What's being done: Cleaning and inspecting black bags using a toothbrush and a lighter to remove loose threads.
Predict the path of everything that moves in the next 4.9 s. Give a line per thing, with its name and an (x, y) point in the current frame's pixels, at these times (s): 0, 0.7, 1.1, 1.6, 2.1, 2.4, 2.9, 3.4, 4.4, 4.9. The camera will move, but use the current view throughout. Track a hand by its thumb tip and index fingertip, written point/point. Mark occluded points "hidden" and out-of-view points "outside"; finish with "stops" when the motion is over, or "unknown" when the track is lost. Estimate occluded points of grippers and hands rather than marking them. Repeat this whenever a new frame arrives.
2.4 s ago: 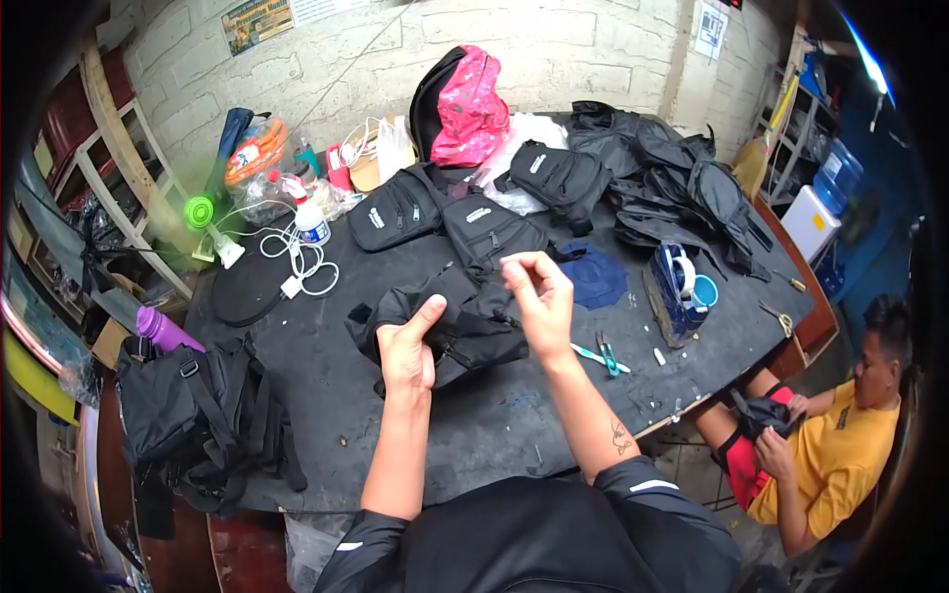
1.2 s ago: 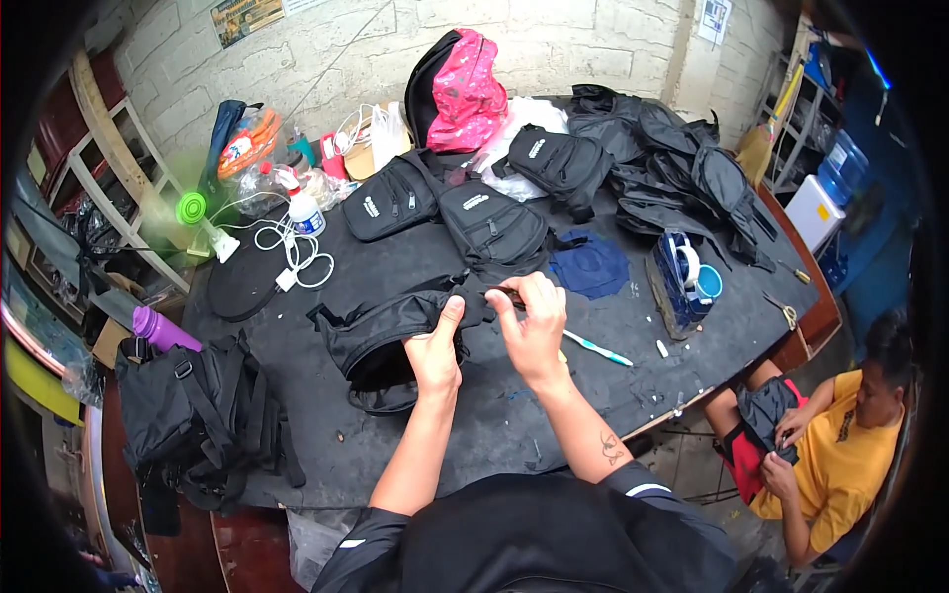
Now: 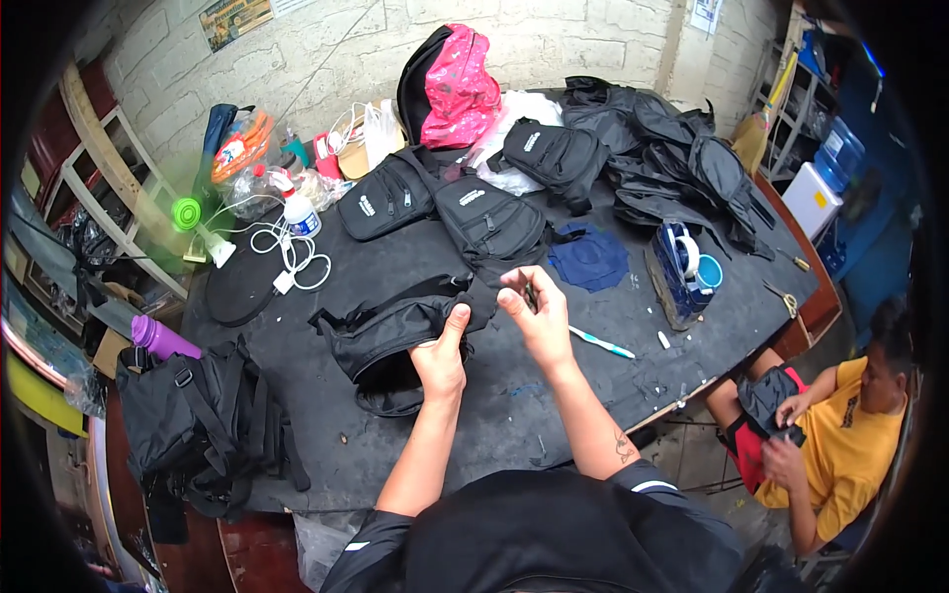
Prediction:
black Yamaha bag with straps: (397, 344) (410, 333) (425, 313) (438, 302) (437, 304) (438, 302) (444, 298) (419, 282) (497, 302) (473, 294)
green thread snips: (528, 296) (567, 298) (622, 325) stops
yellow lighter: (559, 347) (559, 347) (553, 336) (577, 296) (555, 300) (554, 299) (562, 309) (569, 297) (593, 306) (527, 349)
left hand: (463, 309)/(449, 304) (474, 306)/(457, 306) (495, 291)/(477, 289) (513, 282)/(499, 272) (513, 285)/(503, 277) (515, 284)/(501, 275) (511, 296)/(501, 280) (432, 279)/(411, 251) (511, 279)/(495, 254) (508, 311)/(506, 297)
right hand: (495, 291)/(504, 289) (555, 299)/(574, 290) (554, 338)/(563, 325) (553, 295)/(556, 299) (525, 293)/(546, 287) (525, 293)/(546, 287) (554, 273)/(553, 284) (534, 293)/(549, 280) (586, 275)/(579, 285) (506, 331)/(514, 327)

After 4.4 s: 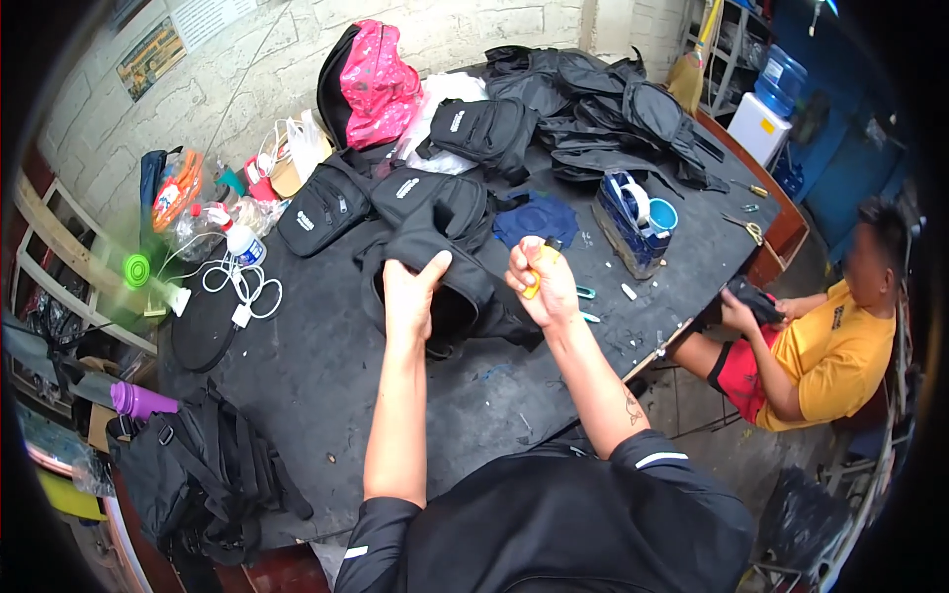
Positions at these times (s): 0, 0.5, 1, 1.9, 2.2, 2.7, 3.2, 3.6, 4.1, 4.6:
black Yamaha bag with straps: (445, 289) (418, 286) (401, 297) (387, 296) (388, 299) (389, 294) (424, 293) (431, 256) (445, 307) (444, 313)
green thread snips: (584, 292) (584, 292) (538, 289) (476, 286) (438, 303) (437, 302) (444, 236) (430, 148) (470, 226) (458, 237)
yellow lighter: (537, 274) (467, 337) (560, 277) (573, 269) stops
left hand: (454, 263)/(433, 241) (458, 295)/(452, 282) (427, 304)/(427, 309) (419, 310)/(417, 308) (417, 313)/(416, 309) (418, 313)/(417, 309) (484, 334)/(480, 325) (392, 248)/(384, 248) (360, 227)/(378, 243) (395, 231)/(385, 220)
right hand: (530, 243)/(525, 254) (457, 317)/(464, 312) (562, 285)/(558, 270) (487, 293)/(481, 264) (443, 319)/(431, 281) (442, 315)/(429, 281) (414, 223)/(429, 232) (406, 173)/(403, 155) (445, 269)/(448, 229) (428, 257)/(439, 262)

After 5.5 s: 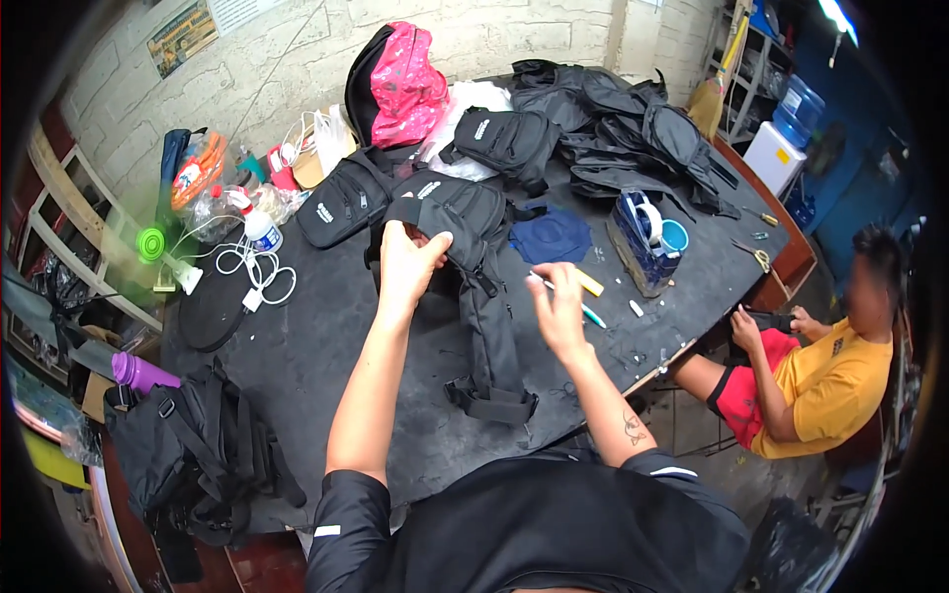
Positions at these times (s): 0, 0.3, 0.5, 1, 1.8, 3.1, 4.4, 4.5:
black Yamaha bag with straps: (472, 289) (463, 301) (463, 323) (437, 333) (424, 361) (451, 320) (427, 263) (431, 263)
green thread snips: (546, 286) (545, 328) stops
left hand: (449, 234)/(416, 199) (453, 257)/(404, 223) (444, 290)/(399, 241) (370, 286)/(357, 282) (434, 287)/(449, 261) (336, 299)/(358, 283) (320, 233)/(334, 216) (318, 232)/(332, 214)
right hand: (522, 290)/(538, 274) (464, 295)/(473, 285) (490, 251)/(497, 253) (510, 282)/(498, 281) (432, 304)/(423, 282) (529, 266)/(529, 248) (508, 179)/(507, 163) (506, 180)/(504, 164)

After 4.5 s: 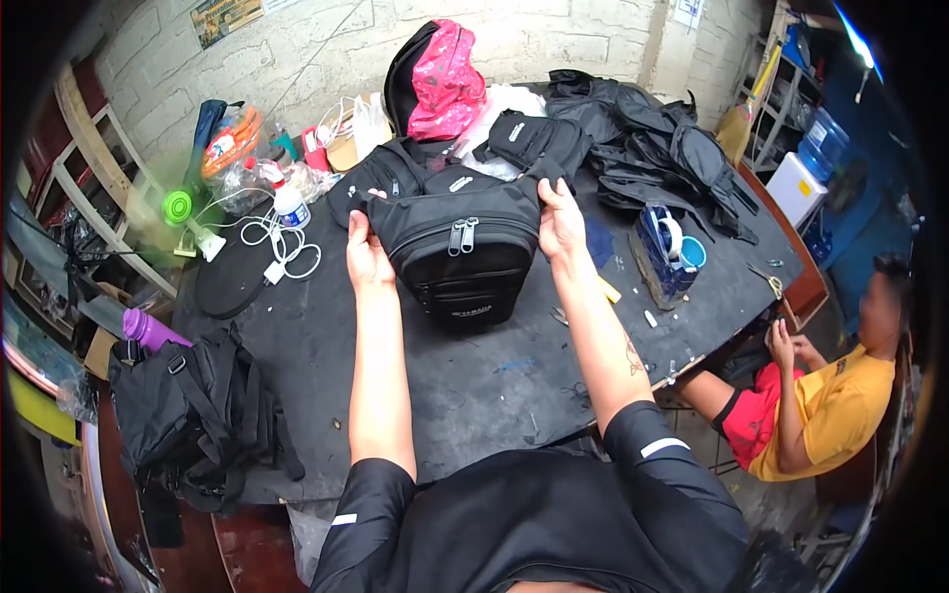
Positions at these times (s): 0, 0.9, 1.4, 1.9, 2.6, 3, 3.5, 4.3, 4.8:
black Yamaha bag with straps: (460, 252) (472, 268) (472, 262) (483, 274) (485, 274) (479, 281) stops
left hand: (352, 210)/(367, 195) (358, 229)/(378, 220) (464, 217)/(456, 211) (477, 238)/(473, 237) (488, 255)/(479, 229) (494, 257)/(482, 237) (497, 260)/(488, 236) (487, 264)/(480, 247) (489, 264)/(482, 246)
right hand: (539, 180)/(538, 165) (569, 204)/(553, 186) (559, 198)/(536, 188) (599, 288)/(600, 284) (602, 251)/(600, 245) (502, 240)/(514, 231) (504, 242)/(522, 234) (501, 247)/(521, 238) (506, 251)/(522, 238)

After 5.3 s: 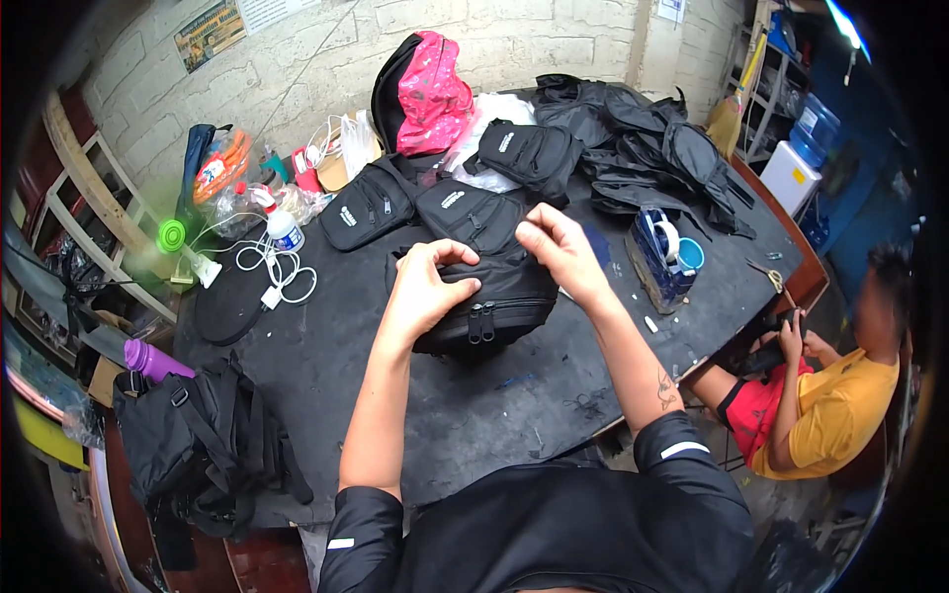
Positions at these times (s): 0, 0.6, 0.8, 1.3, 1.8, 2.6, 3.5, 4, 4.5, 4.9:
black Yamaha bag with straps: (482, 299) (474, 306) (478, 309) (477, 304) (475, 273) (473, 280) (452, 287) (468, 312) (478, 300) (464, 295)
yellow lighter: hidden hidden hidden hidden (597, 290) (517, 265) (554, 246) (557, 246) (569, 255) (523, 223)
left hand: (472, 284)/(467, 266) (474, 283)/(471, 263) (479, 285)/(473, 264) (468, 282)/(462, 262) (471, 261)/(463, 245) (483, 268)/(472, 236) (342, 260)/(365, 248) (370, 270)/(392, 264) (373, 245)/(381, 240) (454, 186)/(474, 197)
right hand: (518, 231)/(526, 241) (492, 269)/(510, 258) (494, 269)/(512, 256) (547, 218)/(556, 213) (602, 286)/(608, 282) (494, 268)/(519, 258) (555, 216)/(546, 213) (546, 225)/(560, 230) (569, 231)/(549, 223) (487, 232)/(497, 229)

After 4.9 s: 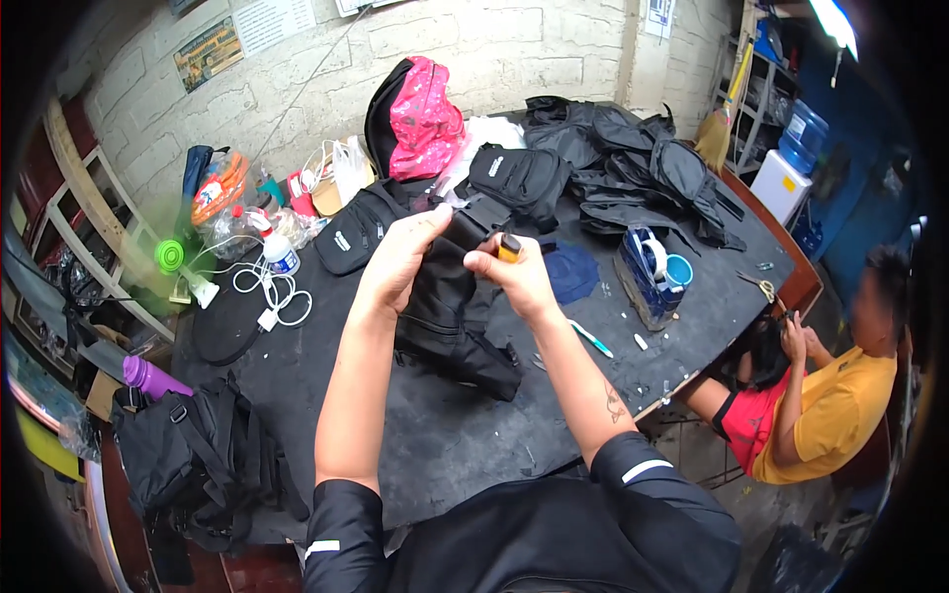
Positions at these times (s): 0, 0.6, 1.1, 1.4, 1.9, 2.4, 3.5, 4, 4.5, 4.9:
black Yamaha bag with straps: (452, 319) (483, 357) (480, 388) (484, 397) (487, 402) (457, 379) (486, 383) (490, 384) (454, 362) (448, 375)
yellow lighter: (507, 249) (601, 248) (595, 302) (592, 329) stops
left hand: (441, 214)/(461, 225) (368, 277)/(396, 269) (410, 329)/(404, 301) (433, 319)/(421, 288) (405, 310)/(405, 317) (348, 343)/(362, 343) (426, 324)/(413, 314) (382, 317)/(389, 312) (345, 308)/(347, 288) (307, 351)/(302, 335)
right hand: (474, 258)/(484, 255) (585, 247)/(591, 235) (553, 326)/(562, 283) (445, 359)/(436, 319) (435, 364)/(430, 332) (585, 181)/(582, 188) (443, 314)/(444, 306) (428, 361)/(423, 290) (512, 284)/(487, 243) (523, 288)/(549, 265)

